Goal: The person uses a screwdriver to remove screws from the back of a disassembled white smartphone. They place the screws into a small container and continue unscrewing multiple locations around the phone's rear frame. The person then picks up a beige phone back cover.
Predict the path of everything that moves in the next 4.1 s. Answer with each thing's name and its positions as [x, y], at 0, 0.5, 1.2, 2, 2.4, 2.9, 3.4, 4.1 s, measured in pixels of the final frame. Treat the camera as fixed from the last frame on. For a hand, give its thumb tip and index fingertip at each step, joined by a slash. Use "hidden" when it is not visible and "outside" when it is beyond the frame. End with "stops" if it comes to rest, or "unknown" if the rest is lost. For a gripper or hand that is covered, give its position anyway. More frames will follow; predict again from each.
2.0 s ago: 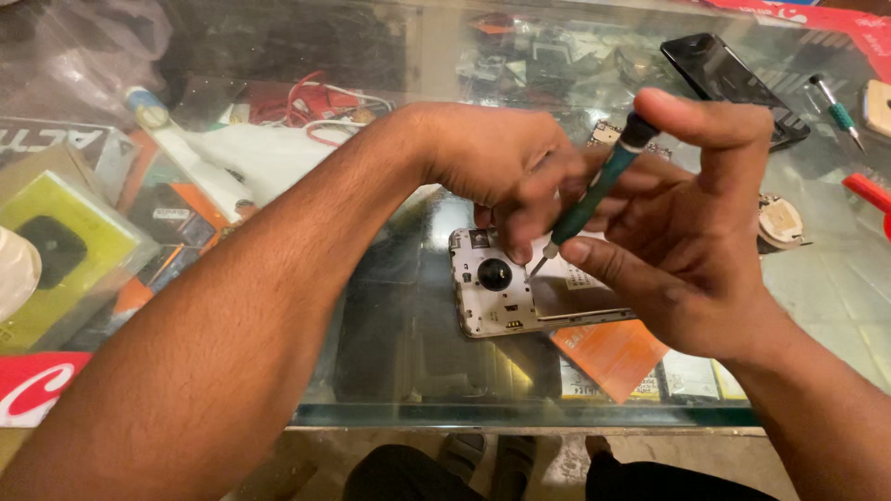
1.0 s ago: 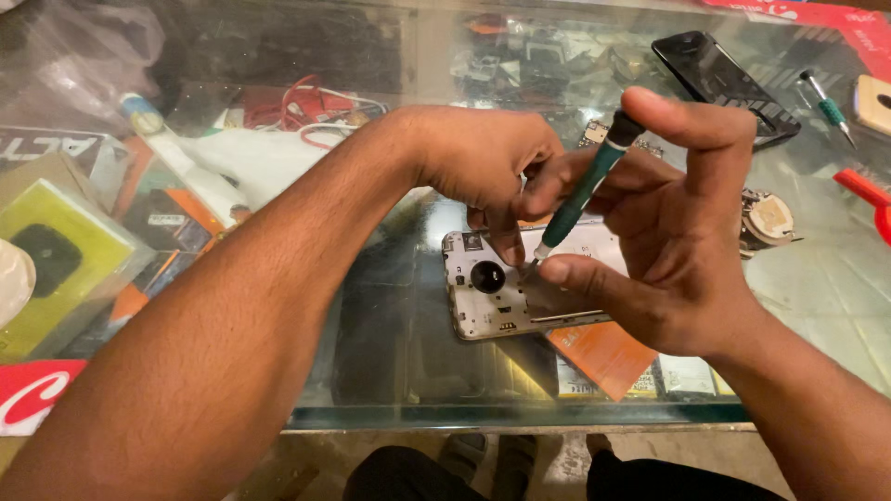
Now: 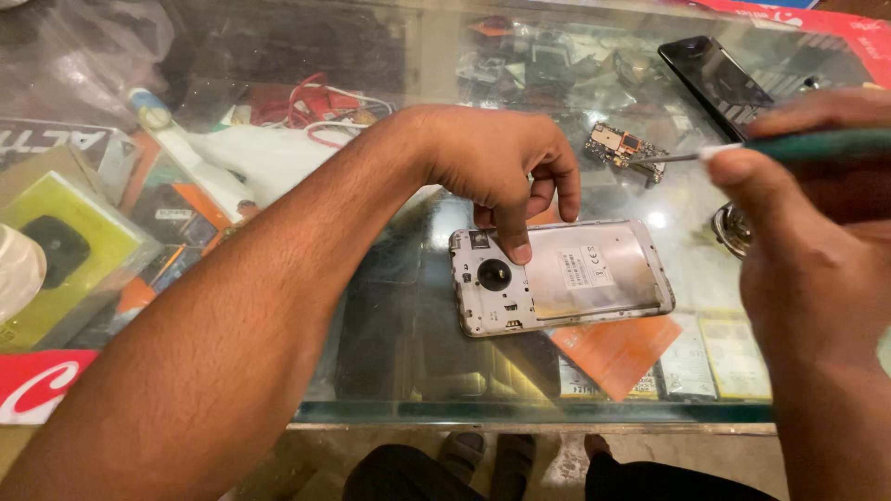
green precision screwdriver with black cap: [805, 146] outside outside outside outside outside outside outside
disassembled white smartphone: [561, 278] [564, 278] [571, 280] [597, 271] [593, 273] stops
left hand: [514, 262]/[562, 223] [518, 294]/[597, 209] [532, 341]/[590, 218] [572, 327]/[600, 214] [599, 244]/[602, 211] [593, 247]/[589, 215] stops
right hand: [727, 174]/[777, 154] outside/[878, 303] outside/[879, 308] outside outside outside outside outside

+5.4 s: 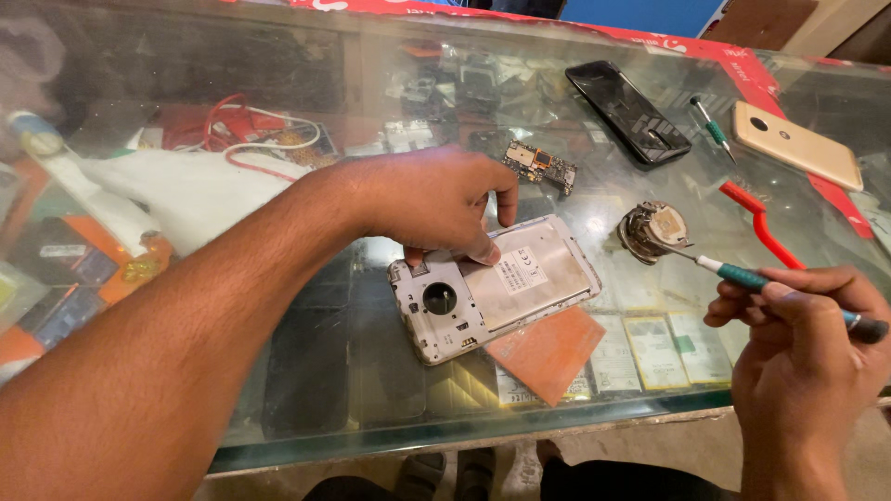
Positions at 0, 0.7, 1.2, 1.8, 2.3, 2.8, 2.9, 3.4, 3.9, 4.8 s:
green precision screwdriver with black cap: [768, 287] [764, 284] [775, 280] [784, 280] [781, 281] [782, 279] [782, 278] [785, 280] [778, 280] [784, 291]
disassembled white smartphone: [494, 288] [499, 287] [513, 285] stops
left hand: [494, 263]/[495, 230] [504, 260]/[501, 229] [531, 260]/[527, 229] [542, 258]/[533, 229] [540, 257]/[534, 229] [543, 256]/[534, 228] [539, 256]/[530, 228] [542, 257]/[533, 227] [543, 257]/[534, 227] [535, 266]/[530, 229]
right hand: [780, 298]/[768, 295] [777, 291]/[767, 292] [795, 288]/[786, 276] [799, 285]/[792, 275] [796, 285]/[790, 277] [801, 285]/[794, 275] [798, 283]/[792, 276] [801, 283]/[790, 277] [792, 283]/[784, 276] [809, 298]/[798, 291]

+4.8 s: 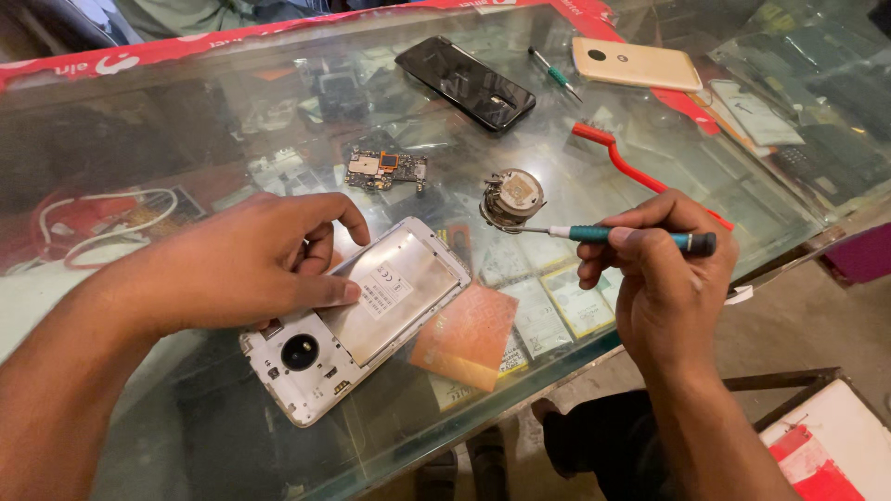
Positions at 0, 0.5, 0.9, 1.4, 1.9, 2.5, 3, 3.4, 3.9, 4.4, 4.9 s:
green precision screwdriver with black cap: [607, 235] [507, 316] [443, 349] [508, 348] [500, 350] [484, 355] [489, 355] [501, 349] stops
disassembled white smartphone: [356, 320] [344, 321] [336, 322] stops
left hand: [365, 297]/[360, 255] [344, 309]/[329, 261] [305, 340]/[316, 265] [288, 358]/[319, 266] stops
right hand: [628, 235]/[618, 232] [543, 311]/[522, 295] [464, 345]/[445, 331] [517, 337]/[505, 339] [517, 351]/[502, 350] [499, 348]/[482, 345] [487, 346]/[492, 366] [508, 339]/[502, 357] [497, 332]/[499, 359] [491, 329]/[497, 359] [505, 342]/[500, 352]

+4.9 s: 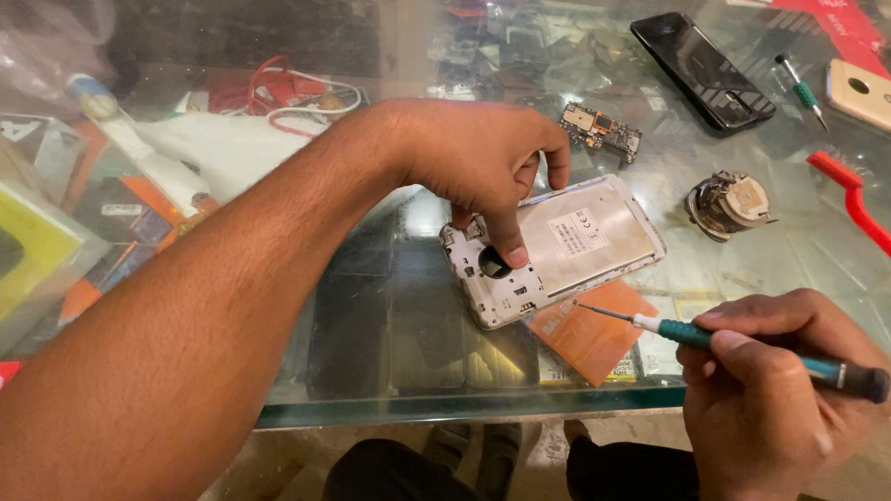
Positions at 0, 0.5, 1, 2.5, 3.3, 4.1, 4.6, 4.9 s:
green precision screwdriver with black cap: [718, 341] [710, 341] [726, 342] [727, 345] [634, 301] [765, 248] [790, 248] [794, 253]
disassembled white smartphone: [553, 250] [553, 251] [552, 250] [553, 250] [552, 252] [590, 287] stops
left hand: [507, 268]/[544, 192] [506, 269]/[545, 191] [506, 266]/[544, 190] [506, 267]/[545, 191] [503, 267]/[541, 189] [684, 258]/[697, 249] [709, 241]/[713, 233] [694, 240]/[710, 240]
right hand: [737, 338]/[723, 346] [728, 341]/[715, 333] [728, 328]/[721, 346] [749, 338]/[735, 329] [582, 302]/[608, 287] [713, 266]/[737, 220] [730, 265]/[789, 236] [732, 268]/[794, 239]

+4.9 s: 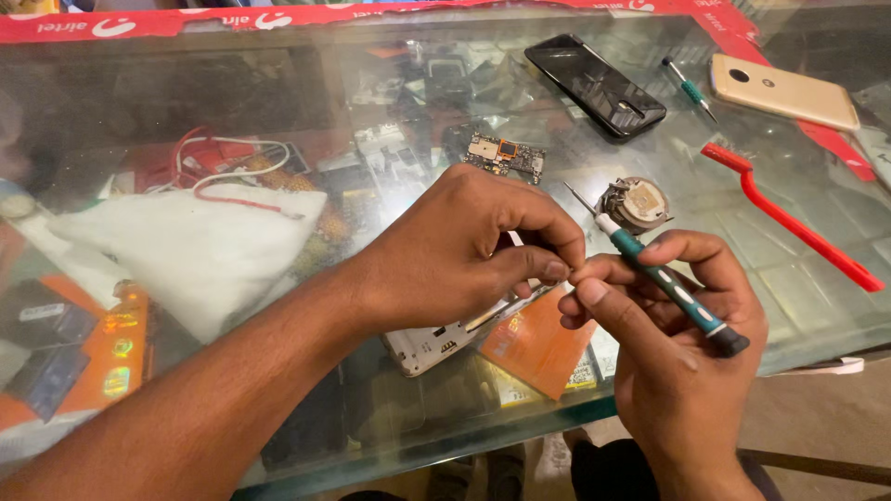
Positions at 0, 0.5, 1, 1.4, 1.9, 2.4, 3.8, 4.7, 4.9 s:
tiny screw: [572, 276] [564, 290] [562, 291] [566, 286] [570, 290] [560, 292] hidden [575, 294] [580, 293]
left hand: [556, 271]/[569, 268] [548, 285]/[554, 282] [553, 293]/[553, 281] [560, 301]/[559, 282] [559, 301]/[556, 289] [563, 295]/[556, 295] [574, 295]/[565, 294] [546, 268]/[558, 279] [543, 268]/[561, 283]
right hand: [601, 288]/[648, 253] [587, 300]/[640, 257] [583, 298]/[633, 260] [589, 295]/[637, 260] [594, 293]/[637, 266] [583, 300]/[641, 266] [589, 297]/[641, 261] [591, 302]/[637, 258] [597, 300]/[643, 256]

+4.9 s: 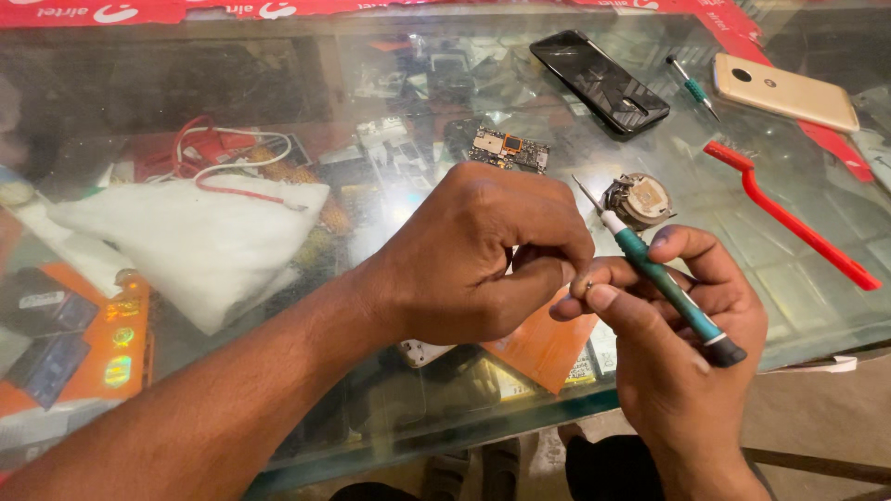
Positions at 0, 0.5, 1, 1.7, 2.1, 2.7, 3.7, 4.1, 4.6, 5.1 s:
green precision screwdriver with black cap: [653, 270] [653, 272] [650, 274] [663, 274] [664, 275] [672, 270] [519, 337] [430, 361] [422, 385] [426, 380]
disassembled white smartphone: [425, 352] [425, 352] [425, 352] [425, 352] [425, 352] [425, 352] [457, 286] [391, 314] [372, 323] [368, 325]
left hand: [553, 259]/[572, 274] [579, 284]/[584, 283] [568, 299]/[582, 299] [573, 294]/[625, 286] [580, 291]/[610, 286] [560, 259]/[576, 247] [443, 248]/[467, 210] [389, 245]/[438, 196] [391, 247]/[433, 189] [394, 246]/[432, 186]
right hand: [605, 293]/[651, 250] [605, 294]/[649, 251] [608, 295]/[652, 266] [605, 299]/[663, 270] [611, 295]/[668, 278] [613, 289]/[672, 265] [475, 360]/[506, 335] [409, 373]/[411, 364] [402, 389]/[404, 380] [414, 394]/[399, 379]

